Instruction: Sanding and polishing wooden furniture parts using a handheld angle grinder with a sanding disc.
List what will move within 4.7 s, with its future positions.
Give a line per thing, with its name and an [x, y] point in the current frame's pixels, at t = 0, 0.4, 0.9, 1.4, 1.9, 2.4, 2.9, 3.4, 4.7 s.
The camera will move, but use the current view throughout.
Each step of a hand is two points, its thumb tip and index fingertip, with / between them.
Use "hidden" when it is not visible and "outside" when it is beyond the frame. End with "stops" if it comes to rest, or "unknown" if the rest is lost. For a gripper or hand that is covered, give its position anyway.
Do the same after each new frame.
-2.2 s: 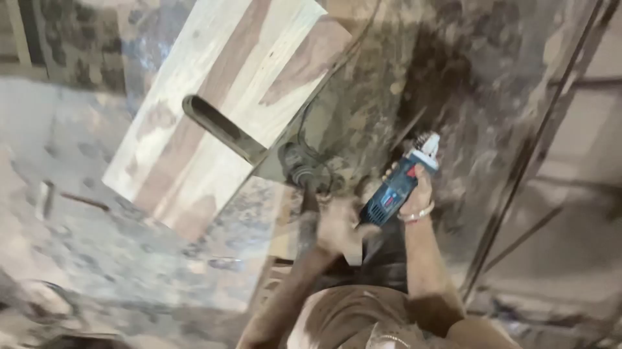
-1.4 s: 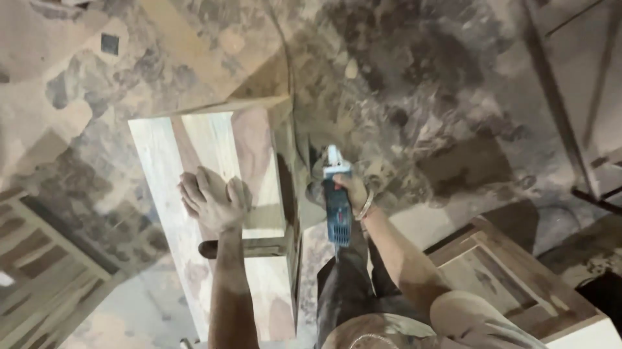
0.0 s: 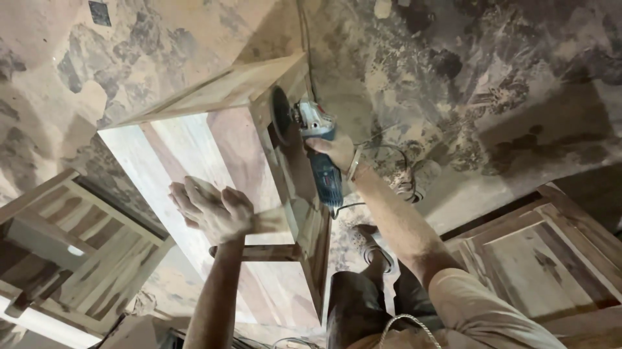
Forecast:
blue angle grinder with sanding disc: [317, 150] [313, 141] [314, 140] [322, 182] [314, 162] [335, 242] [327, 214] [343, 258] [424, 78]
left hand: [224, 186]/[189, 177] [226, 184]/[208, 180] [223, 188]/[188, 181] [227, 185]/[188, 175] [227, 180]/[190, 169] stops
right hand: [309, 141]/[310, 128] [303, 137]/[303, 122] [308, 128]/[309, 127] [311, 197]/[320, 150] [310, 164]/[307, 136] [328, 256]/[331, 210] [316, 216]/[322, 177] [338, 261]/[336, 226] [436, 40]/[407, 42]

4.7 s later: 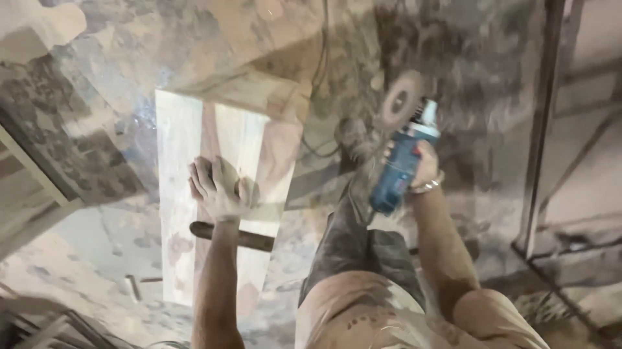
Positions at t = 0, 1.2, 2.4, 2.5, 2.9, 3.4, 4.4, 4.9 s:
blue angle grinder with sanding disc: [406, 155] [350, 32] [321, 92] [314, 90] [261, 75] [327, 91] [347, 91] [288, 83]
left hand: [240, 170]/[210, 150] [190, 134]/[165, 146] [190, 131]/[165, 140] [191, 132]/[165, 140] [186, 134]/[163, 143] [185, 131]/[163, 140] [184, 134]/[161, 143] [186, 136]/[163, 146]
right hand: [421, 138]/[403, 130] [344, 16]/[338, 33] [311, 97]/[296, 79] [303, 93]/[289, 77] [253, 85]/[235, 65] [311, 97]/[292, 73] [333, 100]/[318, 83] [281, 93]/[265, 71]

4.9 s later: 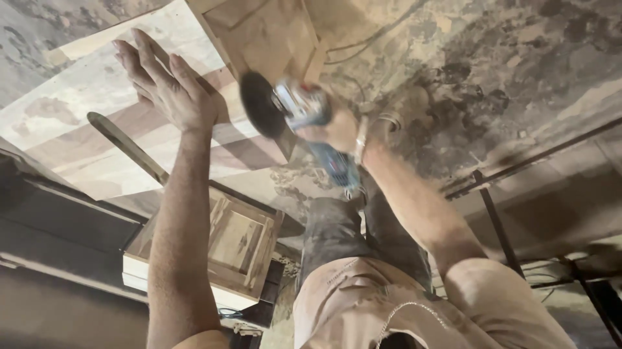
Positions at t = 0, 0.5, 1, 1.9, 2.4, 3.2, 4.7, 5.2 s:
blue angle grinder with sanding disc: [313, 128] [343, 183] [285, 75] [319, 140] [293, 87] [286, 71] [339, 157] [298, 99]
left hand: [173, 57]/[133, 33] [172, 56]/[132, 29] [173, 57]/[134, 33] [179, 57]/[138, 34] [182, 62]/[146, 39] [183, 62]/[146, 39] [172, 56]/[130, 33] [173, 54]/[135, 32]
right hand: [300, 137]/[307, 84] [333, 190]/[337, 152] [268, 80]/[271, 21] [302, 140]/[308, 92] [276, 84]/[282, 32] [268, 71]/[275, 12] [328, 159]/[336, 120] [286, 107]/[281, 37]

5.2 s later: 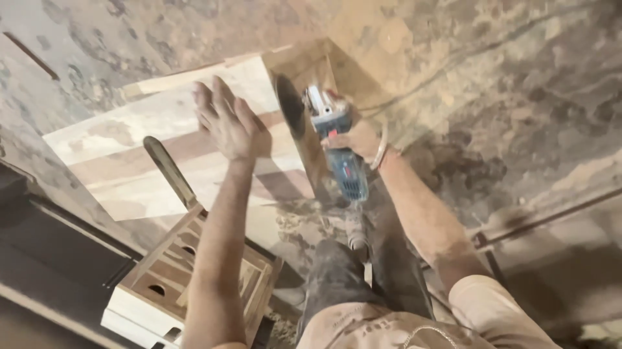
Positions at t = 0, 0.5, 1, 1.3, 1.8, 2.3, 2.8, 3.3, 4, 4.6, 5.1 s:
blue angle grinder with sanding disc: [335, 141] [356, 205] [428, 67] outside outside hidden hidden outside hidden hidden hidden
slotted wooden cabinet with reddish stripes: [190, 136] [190, 136] [190, 136] [190, 136] [171, 147] [186, 148] [198, 140] [171, 147] [155, 146] stops
left hand: [238, 95]/[212, 74] [245, 95]/[215, 73] [238, 99]/[210, 78] [199, 44]/[164, 28] [129, 75]/[97, 98] [103, 87]/[148, 120] [155, 107]/[190, 117] [132, 119]/[167, 137] outside outside outside
right hand: [325, 146]/[327, 91] [358, 186]/[353, 171] outside/[405, 40] outside outside unknown

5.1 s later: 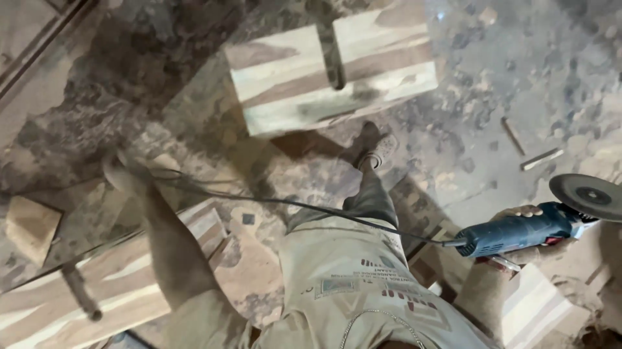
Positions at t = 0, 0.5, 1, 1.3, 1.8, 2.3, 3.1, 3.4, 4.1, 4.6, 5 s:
blue angle grinder with sanding disc: [530, 228] [592, 8] outside outside outside outside outside outside hidden hidden hidden
slotted wooden cabinet with reddish stripes: [332, 68] [332, 68] [325, 71] [310, 76] [309, 83] [311, 92] [310, 97] [316, 98] [273, 88] [159, 116] [129, 126]
right hand: [560, 221]/[539, 198] [617, 37]/[578, 27] outside outside outside outside outside outside [320, 14]/[314, 29] [173, 50]/[179, 77] [279, 60]/[269, 51]

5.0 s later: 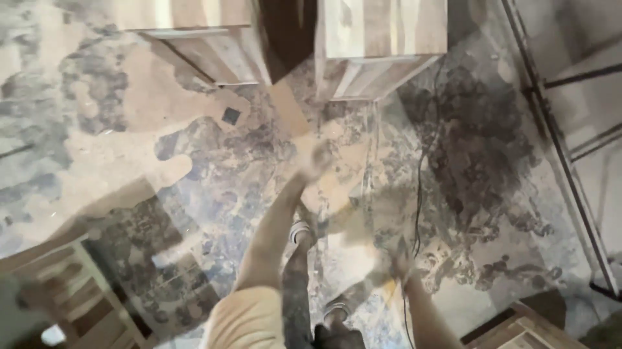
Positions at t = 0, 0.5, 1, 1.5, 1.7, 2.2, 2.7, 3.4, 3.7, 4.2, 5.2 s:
slotted wooden cabinet with cream and grey stripes: [58, 301] [58, 301] [58, 301] [98, 265] [87, 263] [107, 274] [146, 291] [228, 294] [247, 282] [230, 287] [230, 287]
left hand: [327, 159]/[320, 142] outside outside outside outside outside outside outside outside outside outside/[485, 340]
right hand: [391, 247]/[404, 236] [398, 310]/[400, 314] [323, 290]/[321, 280] outside outside/[26, 339] [46, 341]/[48, 328] [135, 330]/[131, 317] [248, 313]/[244, 303] [292, 301]/[282, 286] [566, 291]/[553, 286] outside

